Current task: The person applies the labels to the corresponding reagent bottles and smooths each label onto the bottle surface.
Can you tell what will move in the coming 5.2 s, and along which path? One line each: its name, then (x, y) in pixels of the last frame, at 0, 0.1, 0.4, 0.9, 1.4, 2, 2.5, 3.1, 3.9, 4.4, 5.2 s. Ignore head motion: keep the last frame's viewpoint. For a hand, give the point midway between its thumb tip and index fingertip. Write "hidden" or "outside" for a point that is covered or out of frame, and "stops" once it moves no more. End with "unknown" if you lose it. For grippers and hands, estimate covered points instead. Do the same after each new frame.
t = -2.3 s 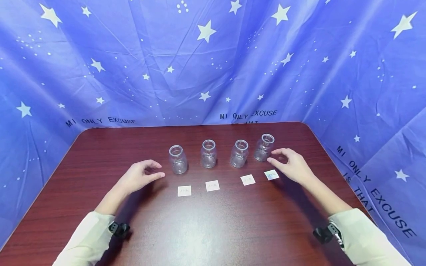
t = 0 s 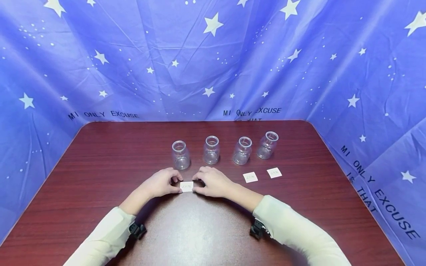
white adhesive label: (186, 187) (187, 186) (187, 186) (187, 186) (186, 186) (186, 185) (190, 181) (191, 176) (191, 179) (196, 180) (198, 178)
left hand: (183, 187) (183, 187) (183, 188) (184, 188) (184, 187) (182, 186) (185, 188) (187, 184) (194, 185) (197, 184) (199, 181)
right hand: (195, 186) (194, 187) (193, 188) (193, 188) (193, 188) (194, 188) (197, 184) (198, 179) (197, 182) (200, 183) (203, 180)

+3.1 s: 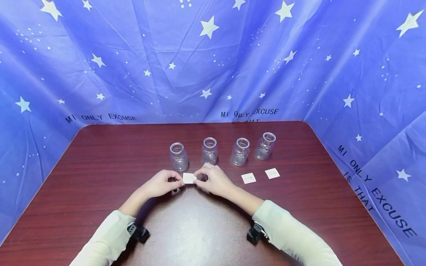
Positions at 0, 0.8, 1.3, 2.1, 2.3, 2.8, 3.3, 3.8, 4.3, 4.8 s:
white adhesive label: (189, 178) (189, 180) (194, 181) (196, 180) (198, 178) (199, 176) (205, 170) (211, 169) stops
pale label backing paper: hidden hidden hidden hidden hidden (197, 178) (197, 177) (193, 178) (187, 182) (185, 186)
left hand: (185, 186) (192, 186) (195, 185) (197, 182) (197, 183) (195, 183) (193, 184) (189, 186) (183, 190) (179, 193)
right hand: (196, 181) (195, 184) (198, 184) (201, 181) (204, 180) (208, 176) (215, 171) (221, 169) stops

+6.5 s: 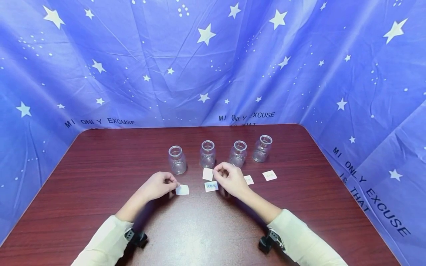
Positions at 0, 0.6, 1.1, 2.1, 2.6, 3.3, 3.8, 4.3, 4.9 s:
white adhesive label: (208, 174) (208, 173) (204, 175) (202, 176) (203, 175) (198, 174) (188, 173) (181, 170) (176, 169)
left hand: (179, 186) (193, 181) (202, 177) (201, 180) (199, 178) (194, 177) (185, 177) (177, 175) (173, 173)
right hand: (217, 174) (216, 173) (213, 176) (206, 183) (208, 180) (207, 175) (198, 174) (190, 171) (186, 169)

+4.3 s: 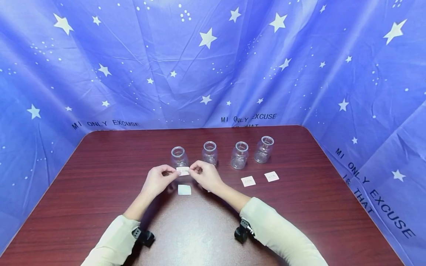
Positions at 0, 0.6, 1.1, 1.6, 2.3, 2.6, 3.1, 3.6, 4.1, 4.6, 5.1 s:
left hand: (180, 175) (176, 173) (176, 172) (176, 172) (175, 164) (176, 163) (176, 163) (175, 162) (175, 162) (175, 166) (170, 167)
right hand: (192, 171) (188, 169) (188, 168) (189, 167) (186, 162) (185, 160) (186, 160) (187, 161) (188, 161) (187, 164) (191, 167)

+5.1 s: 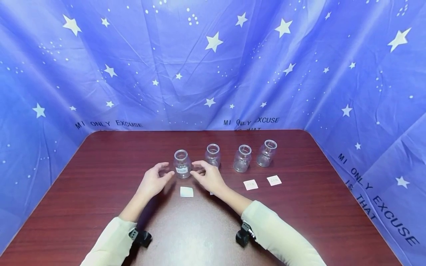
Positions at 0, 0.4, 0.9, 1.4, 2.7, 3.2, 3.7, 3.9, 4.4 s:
white adhesive label: (214, 190) (214, 190) (214, 190) (216, 189) (216, 188) (219, 182) stops
left hand: (173, 169) (190, 182) (211, 186) (213, 191) (214, 190) stops
right hand: (194, 169) (209, 177) (222, 185) (223, 189) (224, 190) (226, 185) (226, 185) (225, 184) (225, 180)

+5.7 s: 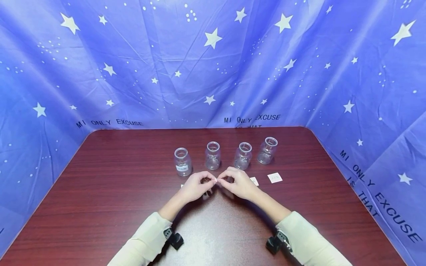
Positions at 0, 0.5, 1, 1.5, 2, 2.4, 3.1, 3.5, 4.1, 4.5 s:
white adhesive label: (218, 180) (219, 178) (222, 173) (223, 172) (227, 171) (226, 173) (224, 175) (223, 175) (222, 175) (219, 174)
left hand: (219, 183) (217, 185) (216, 186) (216, 186) (214, 188) (211, 191) (211, 193) (213, 192) (215, 184) (217, 176)
right hand: (221, 182) (226, 178) (232, 173) (233, 171) (236, 170) (235, 173) (233, 174) (232, 174) (231, 174) (228, 175)

